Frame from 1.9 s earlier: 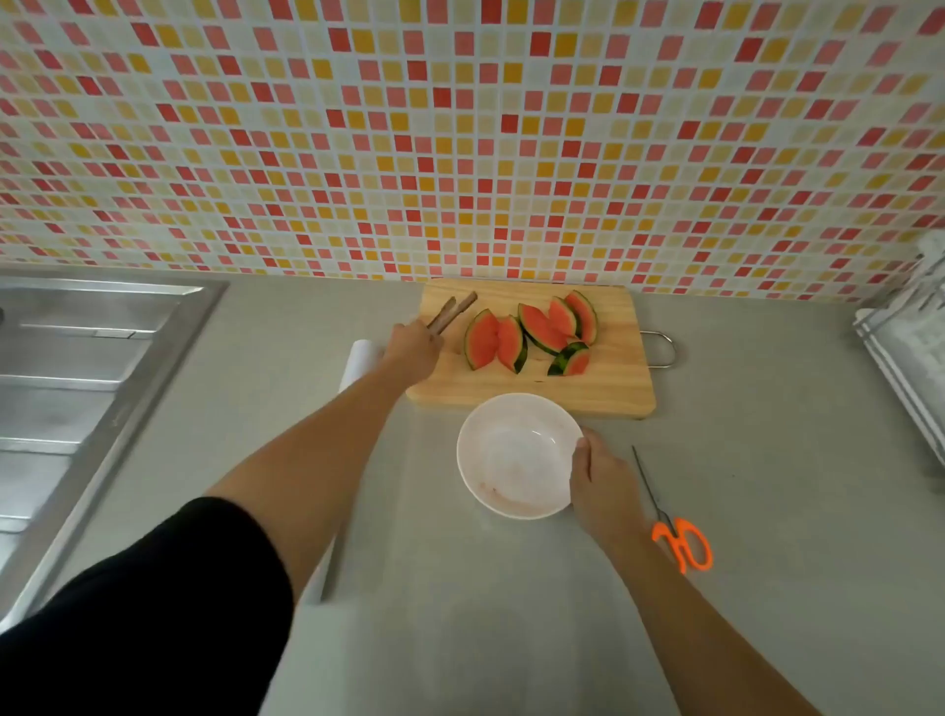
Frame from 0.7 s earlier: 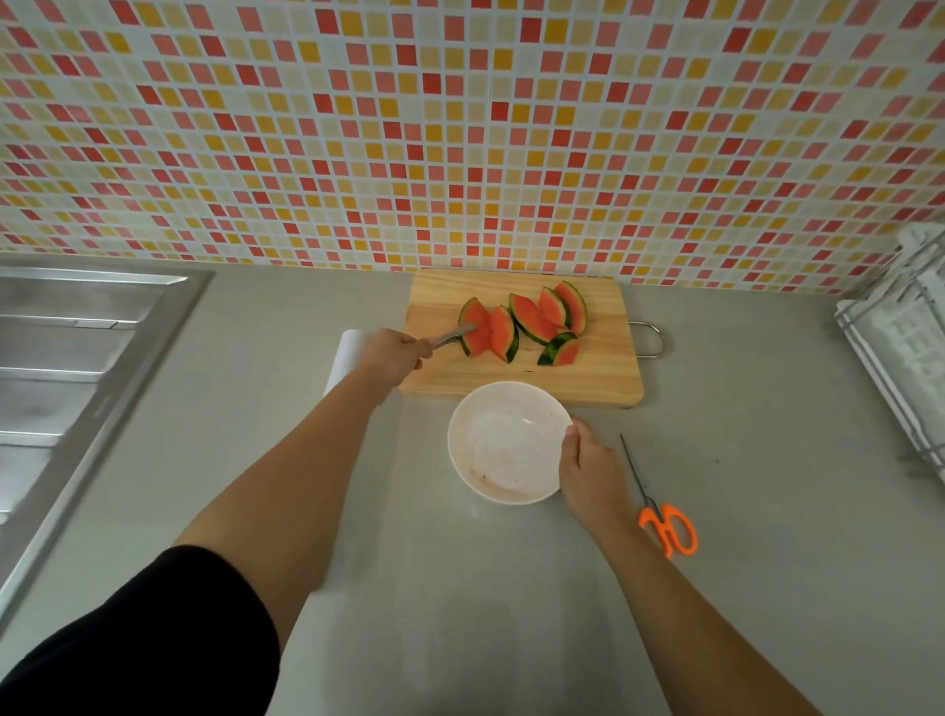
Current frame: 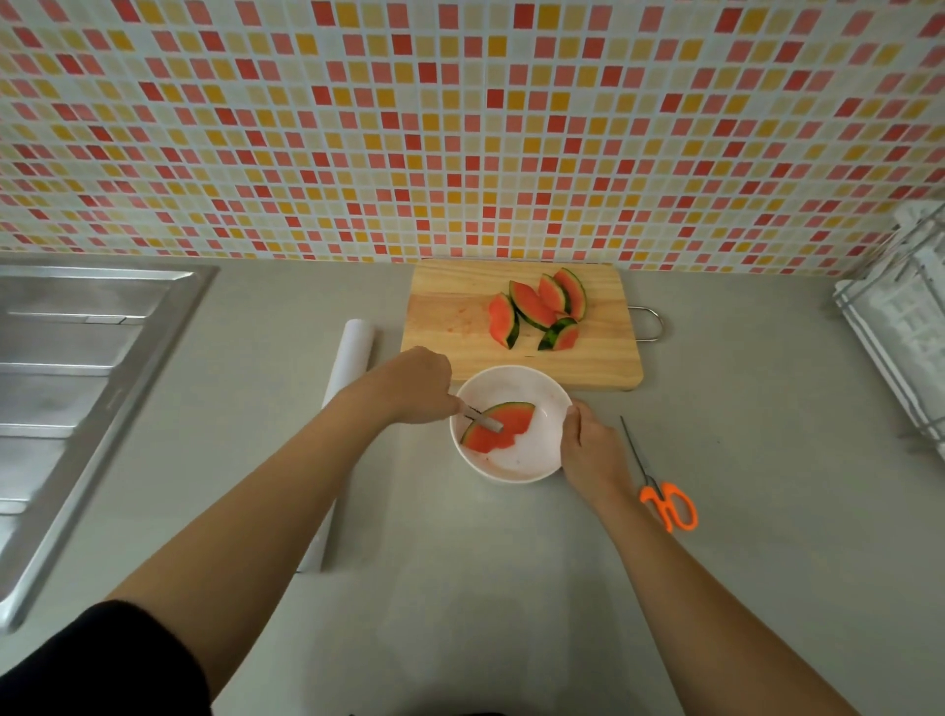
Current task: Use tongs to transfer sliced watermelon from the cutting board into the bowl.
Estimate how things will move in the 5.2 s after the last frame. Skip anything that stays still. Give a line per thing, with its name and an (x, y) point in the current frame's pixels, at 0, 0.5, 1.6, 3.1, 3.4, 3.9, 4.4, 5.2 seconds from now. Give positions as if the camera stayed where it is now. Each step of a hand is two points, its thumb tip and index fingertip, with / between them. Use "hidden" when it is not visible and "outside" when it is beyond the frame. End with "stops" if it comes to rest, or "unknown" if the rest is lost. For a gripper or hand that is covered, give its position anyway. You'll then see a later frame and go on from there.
metal tongs: (478, 418) (482, 321) (473, 337) (512, 332) (481, 391) (480, 333) (534, 319) (495, 302)
watermelon slice: (503, 320) (503, 320) (502, 316) (527, 448) stops
small watermelon slice: (560, 335) (560, 335) (560, 335) (556, 328) (522, 398) (517, 406) stops
long watermelon slice: (532, 306) (532, 306) (532, 306) (532, 306) (532, 306) (532, 306) (530, 298) (510, 297)
left hand: (465, 398)/(427, 409) (475, 317)/(449, 340) (452, 346)/(448, 360) (487, 323)/(488, 330) (457, 375)/(459, 382) (461, 319)/(439, 327) (525, 311)/(513, 305) (478, 305)/(468, 329)

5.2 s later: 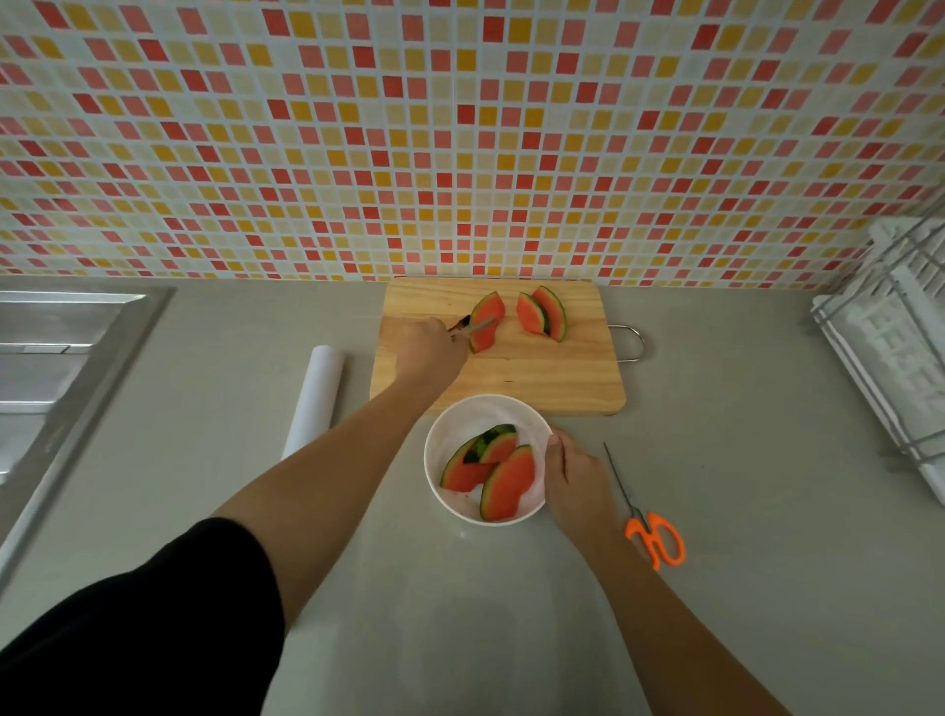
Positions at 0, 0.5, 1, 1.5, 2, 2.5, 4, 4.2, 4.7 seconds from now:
metal tongs: (470, 326) (454, 330) (438, 333) (446, 325) (437, 466) (506, 328) (489, 302) (479, 317) (434, 432)
long watermelon slice: (486, 320) (498, 316) (474, 326) (470, 313) (487, 466) stops
watermelon slice with dark rind: (532, 313) (532, 313) (532, 313) (532, 313) (532, 313) (532, 313) (514, 295) (513, 304) (489, 426)
left hand: (452, 330)/(442, 355) (454, 335)/(454, 340) (432, 339)/(417, 345) (417, 330)/(419, 344) (427, 472)/(418, 444) (496, 326)/(478, 352) (479, 306)/(468, 316) (463, 322)/(457, 327) (418, 441)/(421, 414)

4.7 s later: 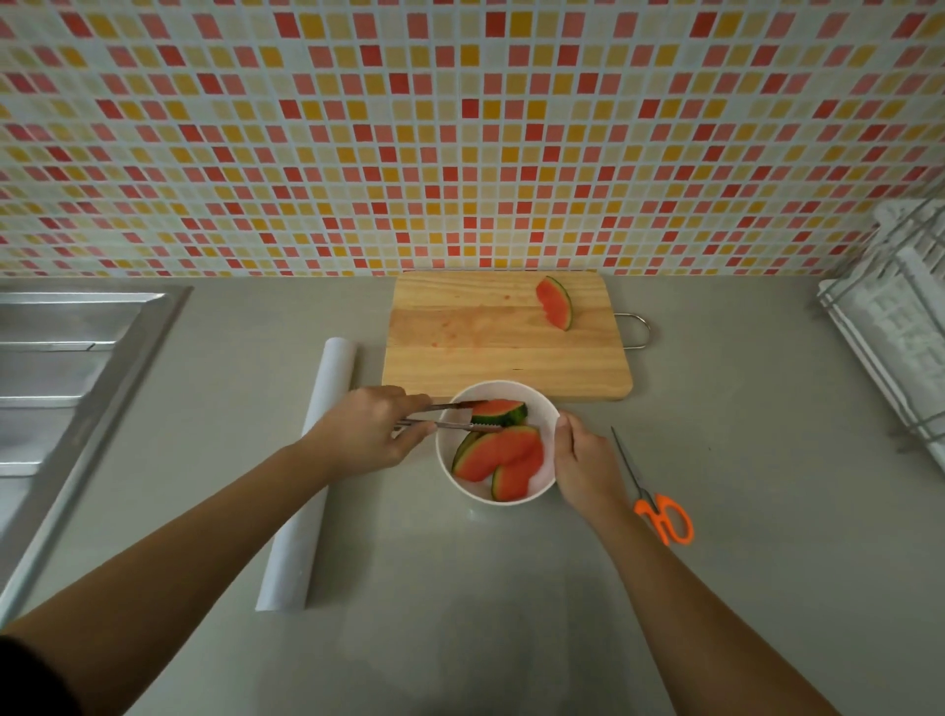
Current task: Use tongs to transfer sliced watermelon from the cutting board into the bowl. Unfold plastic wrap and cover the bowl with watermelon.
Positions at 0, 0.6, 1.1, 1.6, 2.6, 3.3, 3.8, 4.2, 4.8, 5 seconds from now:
metal tongs: (446, 416) (539, 311) (527, 305) (515, 300) (452, 464) (428, 310) (428, 311) (426, 325) stops
white bowl: (499, 441) (499, 444) (499, 443) (496, 446) (498, 443) (499, 443) (500, 445) (501, 448) (496, 499) (496, 497)
watermelon slice with dark rind: (499, 412) (484, 438) stops
watermelon slice: (554, 303) (554, 303) (545, 297) (532, 300) (504, 456) (503, 483) stops
left hand: (430, 424)/(433, 399) (527, 306)/(509, 326) (516, 317)/(511, 320) (507, 303)/(490, 312) (435, 481)/(443, 448) (427, 318)/(413, 331) (434, 322)/(414, 334) (438, 400)/(437, 432) (380, 425)/(389, 450) (277, 428)/(286, 439)
right hand: (561, 418)/(549, 434) (558, 421)/(547, 431) (562, 418)/(551, 441) (561, 421)/(548, 436) (564, 417)/(552, 439) (564, 421)/(557, 445) (564, 420)/(553, 443) (563, 425)/(552, 445) (562, 470)/(552, 493) (563, 469)/(553, 485)

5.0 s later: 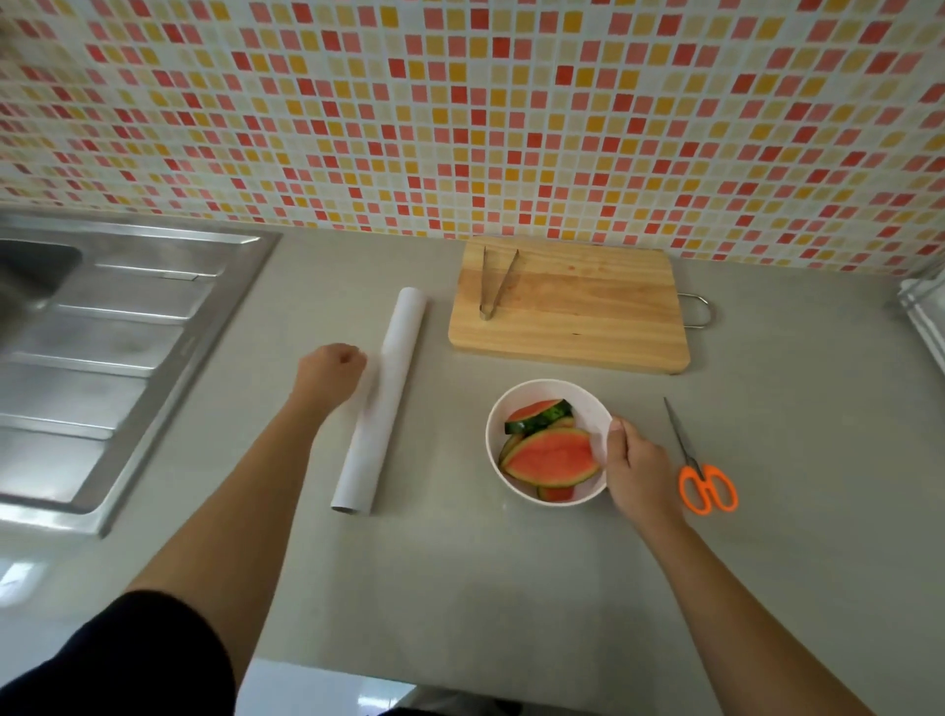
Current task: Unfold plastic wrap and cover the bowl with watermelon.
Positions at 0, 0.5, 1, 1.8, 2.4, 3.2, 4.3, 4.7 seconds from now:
roll of plastic wrap: (382, 394) (398, 394) (447, 319) (538, 278) (533, 272) (519, 265) (560, 367) (538, 372)
left hand: (357, 357)/(363, 369) (398, 371)/(396, 390) (427, 306)/(455, 312) (533, 272)/(546, 276) (534, 268)/(537, 267) (509, 254)/(523, 260) (572, 354)/(564, 335) (557, 334)/(553, 326)
right hand: (617, 425)/(604, 440) (617, 423)/(603, 438) (611, 398)/(606, 380) (568, 415)/(578, 393) (590, 417)/(599, 393) (581, 412)/(594, 376) (634, 222)/(628, 219) (634, 220)/(632, 223)

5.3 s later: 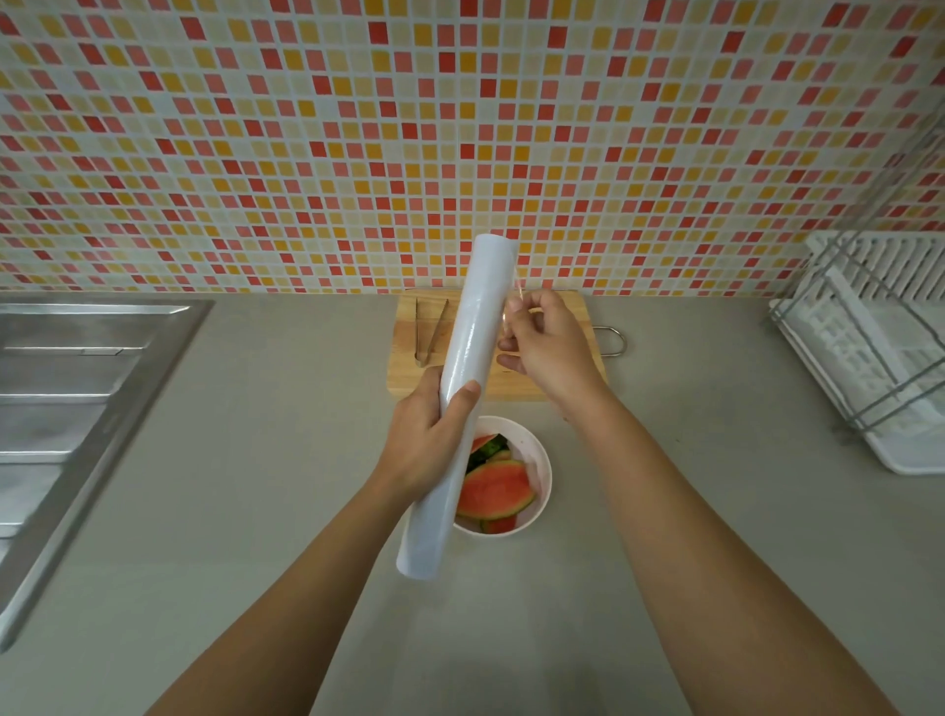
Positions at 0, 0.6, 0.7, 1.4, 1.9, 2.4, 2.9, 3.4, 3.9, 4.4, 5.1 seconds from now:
roll of plastic wrap: (459, 404) (460, 401) (464, 398) (468, 379) (473, 376) (470, 369) (466, 368) (466, 365) (471, 360) (471, 350) (462, 342)
left hand: (474, 379)/(466, 373) (454, 376)/(463, 387) (461, 373)/(467, 383) (469, 363)/(467, 354) (465, 356)/(475, 356) (463, 350)/(467, 345) (458, 344)/(462, 341) (457, 357)/(458, 337) (461, 345)/(459, 315) (456, 336)/(448, 306) (447, 325)/(444, 304)
right hand: (512, 295)/(509, 302) (495, 363)/(491, 375) (501, 362)/(496, 374) (495, 388)/(496, 392) (495, 397)/(494, 401) (494, 420)/(491, 427) (501, 425)/(500, 449) (502, 433)/(496, 461) (510, 420)/(510, 449) (524, 415)/(517, 435) (521, 418)/(511, 426)

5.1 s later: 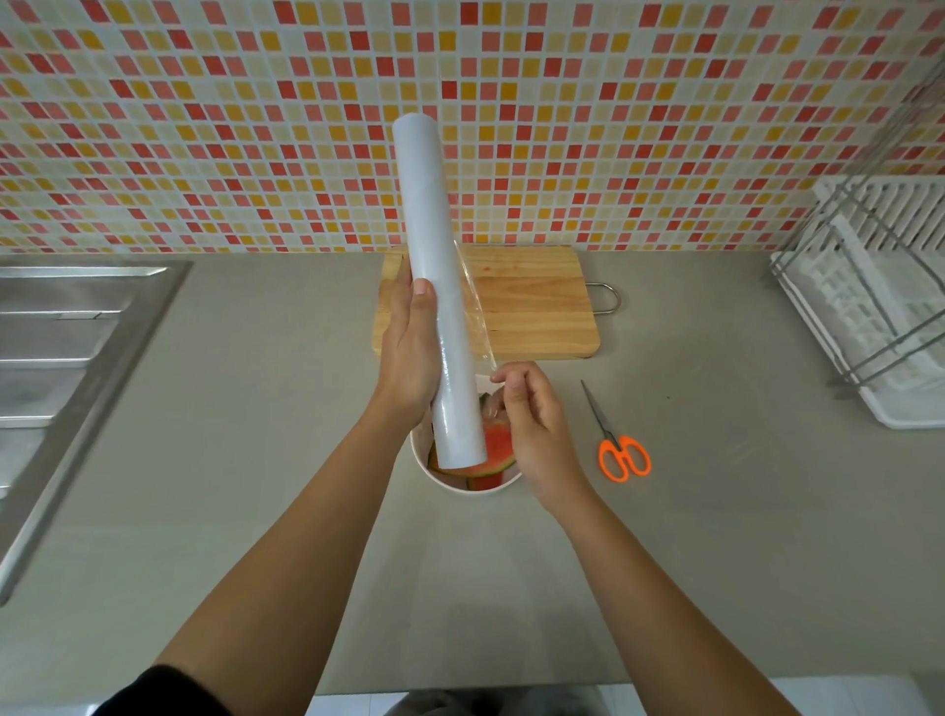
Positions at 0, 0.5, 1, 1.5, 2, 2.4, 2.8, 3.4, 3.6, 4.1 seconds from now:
roll of plastic wrap: (440, 295) (430, 288) (435, 288) (452, 325) (454, 374) (466, 394) (465, 408) (462, 415) (465, 416) (457, 410)
left hand: (423, 277)/(422, 256) (411, 273)/(411, 250) (422, 290)/(435, 280) (448, 316)/(448, 285) (453, 358)/(456, 329) (462, 376)/(461, 347) (462, 391)/(462, 365) (460, 398)/(465, 372) (463, 396)/(478, 373) (456, 390)/(472, 367)
right hand: (502, 374)/(492, 383) (474, 414)/(484, 383) (474, 398)/(463, 385) (554, 380)/(517, 395) (490, 326)/(479, 350) (519, 322)/(492, 344) (497, 330)/(502, 335) (488, 319)/(493, 333) (497, 315)/(504, 330) (495, 304)/(498, 317)

